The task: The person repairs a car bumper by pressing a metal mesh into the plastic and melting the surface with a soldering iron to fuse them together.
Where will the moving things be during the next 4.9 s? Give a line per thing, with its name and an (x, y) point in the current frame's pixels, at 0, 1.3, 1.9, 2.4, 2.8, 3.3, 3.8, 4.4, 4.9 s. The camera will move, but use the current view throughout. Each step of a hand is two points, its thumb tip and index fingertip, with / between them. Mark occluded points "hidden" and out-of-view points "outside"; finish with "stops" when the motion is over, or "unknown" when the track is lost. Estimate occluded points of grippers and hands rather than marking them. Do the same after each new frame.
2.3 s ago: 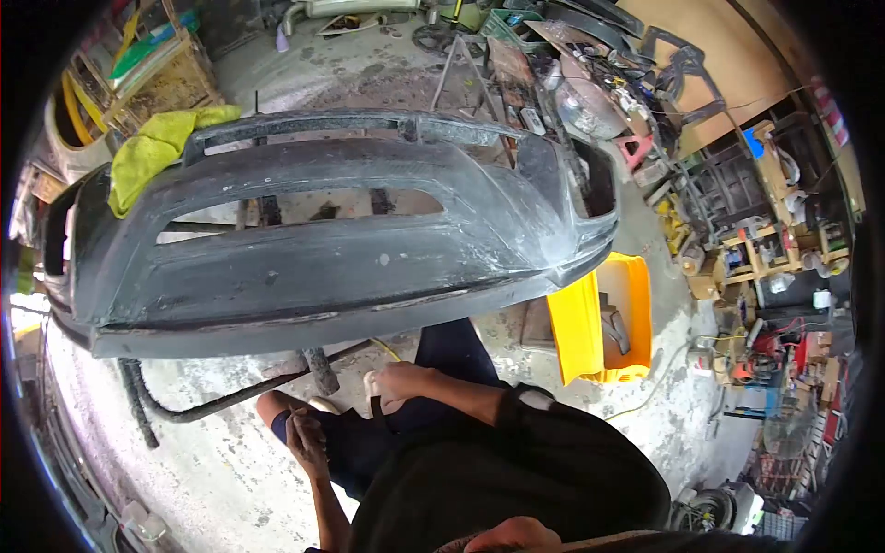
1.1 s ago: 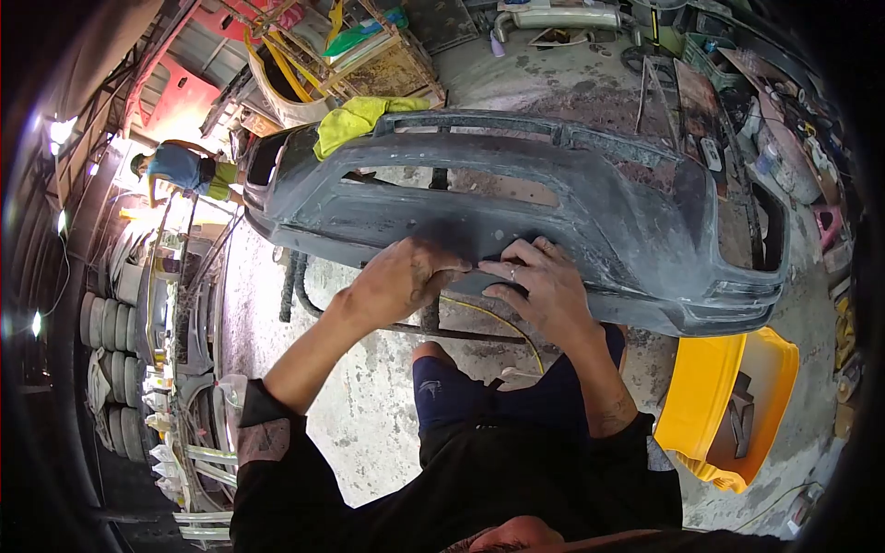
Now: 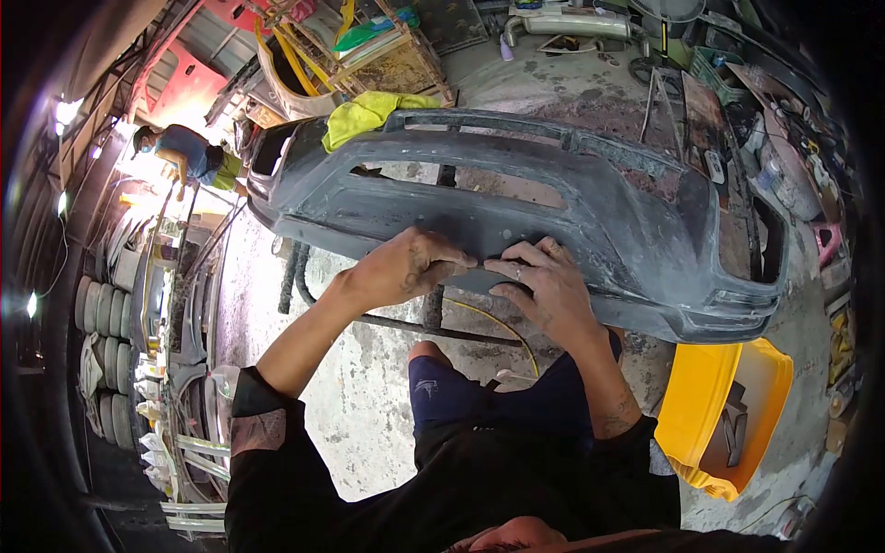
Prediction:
thin metal hand tool: (470, 264) (475, 265) (478, 267) (481, 269) (482, 267) (486, 267) (486, 271) (473, 304) (472, 265)
left hand: (457, 270)/(476, 259) (464, 273)/(484, 261) (462, 281)/(486, 264) (468, 273)/(486, 263) (465, 274)/(479, 267) (468, 275)/(480, 269) (468, 281)/(480, 271) (453, 317)/(467, 304) (452, 276)/(466, 256)
right hand: (494, 294)/(489, 265) (494, 295)/(491, 264) (494, 298)/(493, 264) (495, 298)/(493, 265) (496, 298)/(493, 266) (495, 299)/(495, 265) (498, 297)/(496, 268) (497, 326)/(500, 310) (509, 296)/(516, 267)

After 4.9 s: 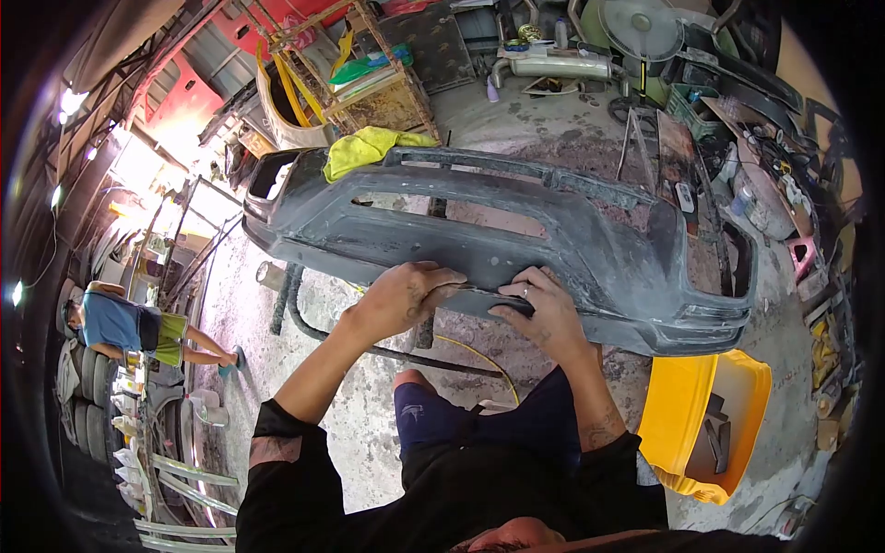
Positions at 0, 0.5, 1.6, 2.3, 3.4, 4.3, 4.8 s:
thin metal hand tool: (465, 286) (479, 289) (481, 289) (487, 291) (489, 293) stops
left hand: (447, 296)/(459, 279) (466, 299)/(478, 286) (455, 299)/(482, 284) (469, 303)/(484, 294) (468, 301)/(490, 289) (471, 304)/(492, 293) (475, 309)/(492, 296)

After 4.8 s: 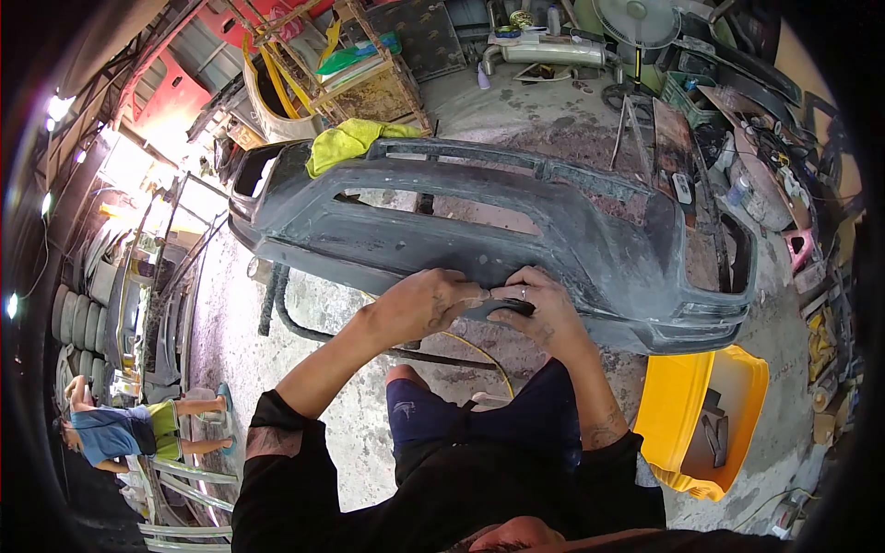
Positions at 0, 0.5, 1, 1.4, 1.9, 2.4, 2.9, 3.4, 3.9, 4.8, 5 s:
left hand: (463, 312)/(481, 297) (458, 325)/(480, 306) (450, 309)/(464, 291) (457, 311)/(477, 296) (466, 309)/(481, 293) (475, 312)/(492, 297) (466, 311)/(488, 296) (472, 308)/(488, 294) (468, 309)/(486, 298) (474, 308)/(486, 301) (481, 314)/(479, 309)
right hand: (493, 321)/(493, 292) (495, 327)/(498, 311) (500, 323)/(500, 295) (495, 327)/(495, 294) (503, 323)/(506, 290) (507, 323)/(505, 293) (507, 322)/(505, 294) (505, 324)/(505, 296) (506, 326)/(504, 294) (513, 324)/(513, 291) (514, 325)/(510, 295)

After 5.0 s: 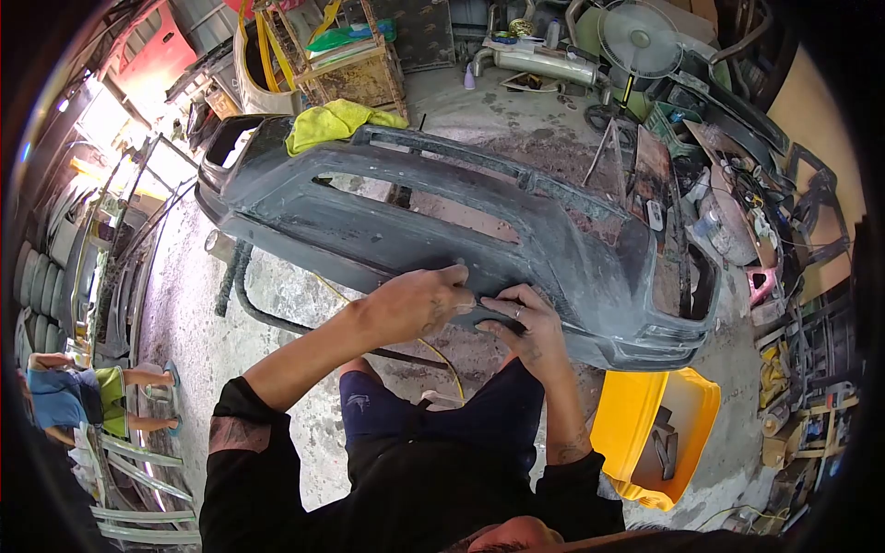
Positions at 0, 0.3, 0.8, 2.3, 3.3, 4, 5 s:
left hand: (455, 317)/(453, 312) (459, 311)/(470, 303) (448, 316)/(461, 304) (456, 315)/(458, 307) (458, 317)/(464, 307) (458, 321)/(466, 307) (464, 317)/(478, 308)

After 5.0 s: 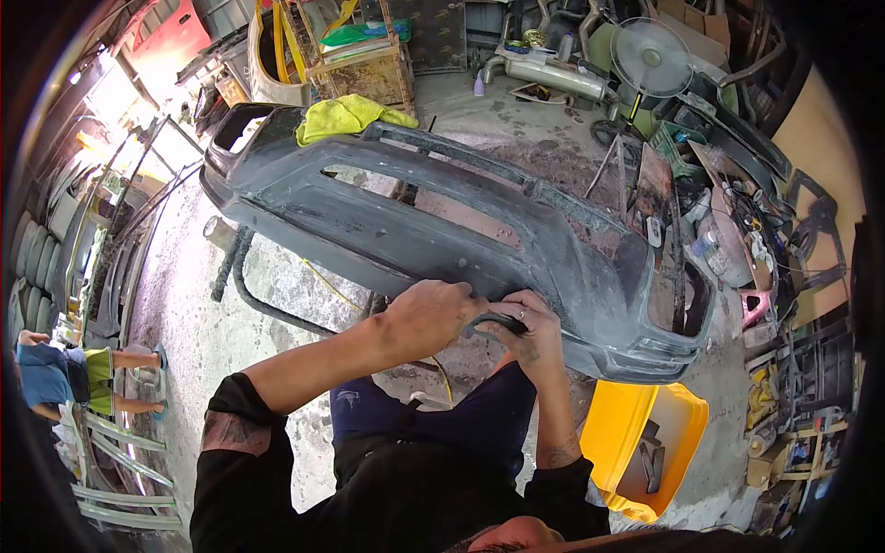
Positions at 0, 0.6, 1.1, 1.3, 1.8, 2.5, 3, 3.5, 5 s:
right hand: (482, 330)/(491, 306) (481, 331)/(492, 306) (482, 331)/(493, 306) (483, 331)/(495, 307) (485, 330)/(498, 307) (497, 332)/(513, 305) (491, 335)/(501, 308) stops

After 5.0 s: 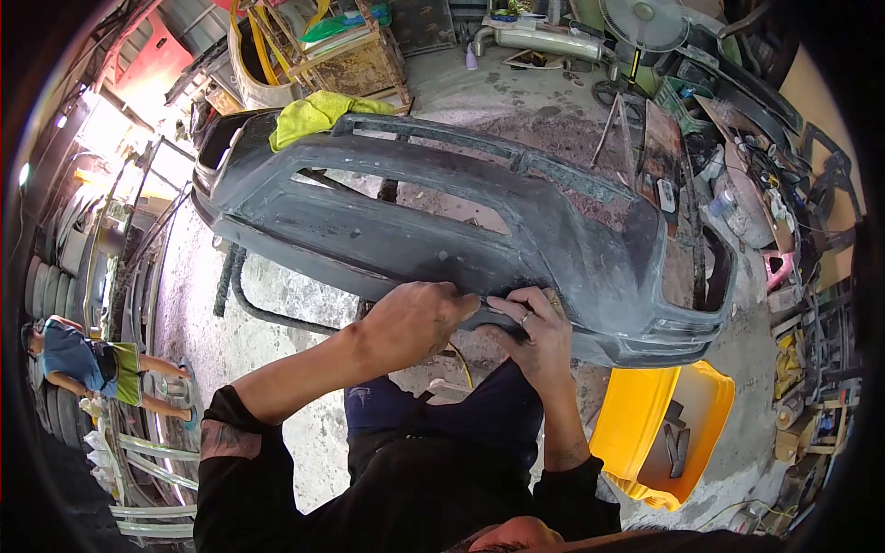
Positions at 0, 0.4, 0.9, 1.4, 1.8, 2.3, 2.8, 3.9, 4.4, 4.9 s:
left hand: (450, 326)/(461, 307) (453, 321)/(466, 308) (458, 321)/(470, 310) (452, 324)/(472, 307) (453, 323)/(474, 305) (458, 316)/(464, 308) (464, 303)/(475, 295) (459, 303)/(474, 294) (461, 308)/(472, 297) (465, 308)/(479, 298)
right hand: (483, 331)/(491, 300) (484, 333)/(491, 303) (483, 331)/(493, 303) (483, 332)/(494, 302) (487, 335)/(496, 303) (491, 332)/(507, 299) (491, 332)/(514, 306) (493, 334)/(508, 302) (493, 333)/(512, 308) (493, 334)/(499, 306)

